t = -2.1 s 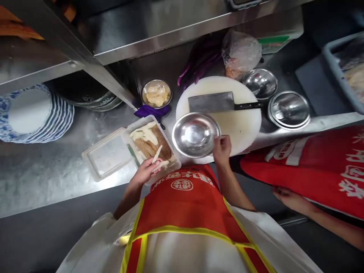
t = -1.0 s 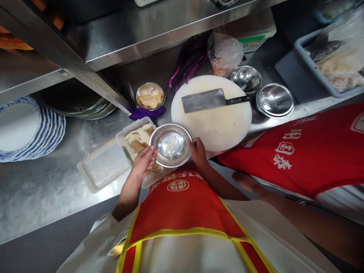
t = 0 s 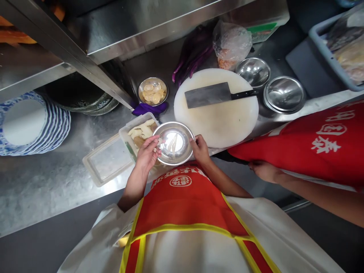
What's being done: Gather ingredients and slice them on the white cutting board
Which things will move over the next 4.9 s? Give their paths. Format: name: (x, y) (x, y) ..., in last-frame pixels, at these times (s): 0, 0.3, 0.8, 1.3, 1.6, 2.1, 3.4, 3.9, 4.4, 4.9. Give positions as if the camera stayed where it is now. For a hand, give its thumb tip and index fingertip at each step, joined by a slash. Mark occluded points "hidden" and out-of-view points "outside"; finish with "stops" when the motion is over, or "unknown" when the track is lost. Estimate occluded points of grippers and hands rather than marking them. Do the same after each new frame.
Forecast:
shallow steel bowl: (173, 143) (173, 144) (173, 144) (173, 143) (187, 131) (198, 125) stops
black-handled cleaver: (216, 95) (216, 95) (216, 95) (216, 95) (216, 95) (216, 95) (258, 103) (253, 102) (252, 112) (247, 117)
bunch of pale food strips: (158, 147) (158, 145) (165, 145) (172, 144) (187, 132) (191, 118) (194, 116) hidden hidden hidden
left hand: (160, 140)/(159, 137) (156, 137)/(159, 138) (160, 147)/(159, 141) (172, 144)/(174, 137) (185, 133)/(190, 129) (197, 130)/(196, 127) (214, 94)/(218, 94) (223, 99)/(224, 100) (220, 102)/(221, 103) (220, 103)/(222, 105)
right hand: (191, 138)/(194, 143) (191, 139)/(194, 144) (191, 139)/(194, 144) (192, 139)/(195, 144) (205, 132)/(208, 138) (233, 113)/(230, 113) (263, 133)/(259, 129) (264, 132)/(255, 128) (269, 142)/(255, 136) (262, 144)/(250, 139)

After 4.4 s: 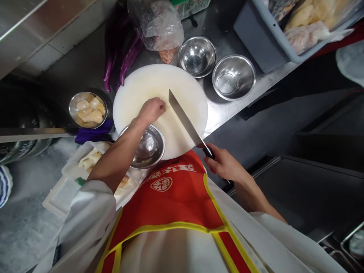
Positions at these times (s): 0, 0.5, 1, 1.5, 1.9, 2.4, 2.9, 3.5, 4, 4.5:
black-handled cleaver: (189, 124) (186, 129) (186, 131) (186, 131) (184, 132) (181, 136) (184, 131) (179, 126) (176, 125) (177, 122)
bunch of pale food strips: hidden hidden hidden (133, 135) (144, 141) (145, 141) (143, 146) stops
left hand: (163, 110)/(164, 111) (164, 111)/(166, 113) (162, 113)/(163, 112) (133, 128)/(132, 126) (141, 142)/(143, 136) (146, 138)/(144, 136) (154, 111)/(155, 108) (149, 109)/(150, 108) (158, 107)/(161, 106) (155, 104)/(158, 103)
right hand: (205, 157)/(197, 147) (201, 159)/(194, 151) (200, 161)/(193, 151) (202, 164)/(194, 151) (202, 164)/(194, 152) (201, 165)/(193, 153) (198, 162)/(191, 149) (195, 159)/(188, 145) (193, 156)/(186, 142) (195, 154)/(188, 141)

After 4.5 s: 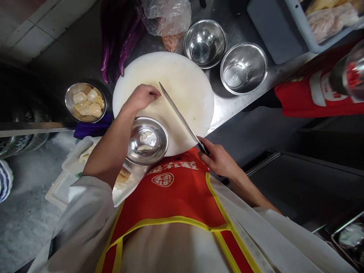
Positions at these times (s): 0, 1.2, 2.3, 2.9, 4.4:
black-handled cleaver: (182, 118) (178, 119) (182, 122) (204, 133) (201, 136)
left hand: (158, 98)/(161, 97) (153, 99)/(155, 97) (154, 103)/(155, 102) (154, 94)/(156, 90) (147, 133)/(148, 130)
right hand: (201, 152)/(193, 138) (198, 151)/(190, 138) (198, 150)/(191, 139) (207, 162)/(203, 151) (203, 160)/(208, 158)

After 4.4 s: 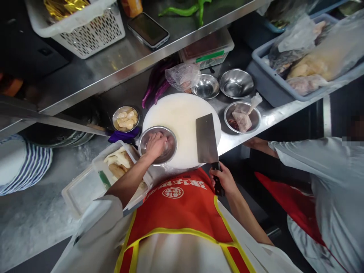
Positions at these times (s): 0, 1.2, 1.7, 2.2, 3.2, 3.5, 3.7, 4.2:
shallow steel bowl: (158, 145) (158, 145) (158, 145) (154, 147) (85, 187) stops
black-handled cleaver: (208, 146) (207, 143) (212, 137) (188, 122) (181, 123) stops
bunch of pale food strips: (161, 147) (161, 147) (161, 147) (156, 148) (91, 186) stops
left hand: (165, 143)/(165, 142) (228, 76)/(229, 69) (210, 88)/(210, 87) (136, 147)/(138, 143) (88, 207)/(82, 209) (86, 208)/(87, 204) (103, 199)/(111, 195) (112, 189)/(119, 186)
right hand: (210, 171)/(214, 171) (208, 166)/(204, 161) (209, 164)/(208, 164) (196, 149)/(196, 135) (124, 204)/(126, 205) (125, 206)/(127, 207) (131, 199)/(133, 200) (127, 199)/(124, 202)

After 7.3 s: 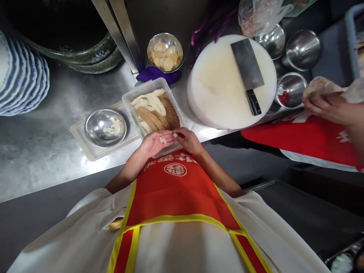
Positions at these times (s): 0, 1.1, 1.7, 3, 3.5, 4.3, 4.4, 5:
black-handled cleaver: (249, 71) (249, 71) (249, 71) (257, 64) (257, 65) (277, 80) stops
handful of pale food strips: (163, 140) (146, 129) (143, 132) (212, 95) (218, 82) (239, 85) (239, 87) (234, 85)
left hand: (164, 136)/(170, 133) (148, 121)/(148, 122) (146, 124)/(146, 124) (209, 99)/(203, 105) (216, 86)/(214, 87) (237, 91)/(235, 87) (238, 91)/(236, 87) (231, 74)/(229, 77)
right hand: (175, 136)/(172, 133) (155, 152)/(154, 148) (159, 148)/(160, 145) (252, 97)/(251, 90) (255, 97)/(250, 85) (280, 108)/(269, 106) (280, 108)/(268, 105) (280, 107)/(268, 103)

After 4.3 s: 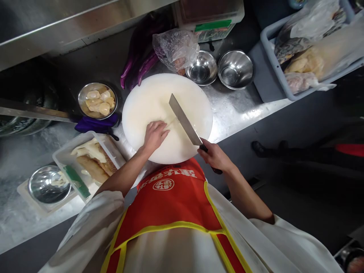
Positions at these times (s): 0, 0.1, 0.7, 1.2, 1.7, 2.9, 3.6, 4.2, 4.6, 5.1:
black-handled cleaver: (188, 125) (185, 126) (187, 123) (174, 133) (170, 134) (168, 136) (171, 131) (174, 129) (160, 123) (181, 151)
handful of pale food strips: (169, 124) (170, 125) (163, 125) (164, 129) (162, 127) (166, 126) (166, 125) (169, 124) (168, 124) (159, 125)
left hand: (168, 130)/(168, 125) (170, 129)/(169, 125) (155, 119)/(157, 119) (164, 132)/(164, 132) (157, 125)/(158, 126) (165, 132)/(166, 134) (163, 132)/(162, 135) (165, 130)/(166, 132) (165, 130)/(167, 130) (155, 131)/(158, 132)
right hand: (199, 150)/(194, 145) (198, 150)/(192, 145) (200, 148)/(195, 141) (190, 160)/(183, 155) (189, 161)/(183, 151) (189, 162)/(184, 151) (194, 161)/(187, 151) (196, 159)/(188, 150) (181, 144)/(176, 138) (202, 167)/(197, 164)

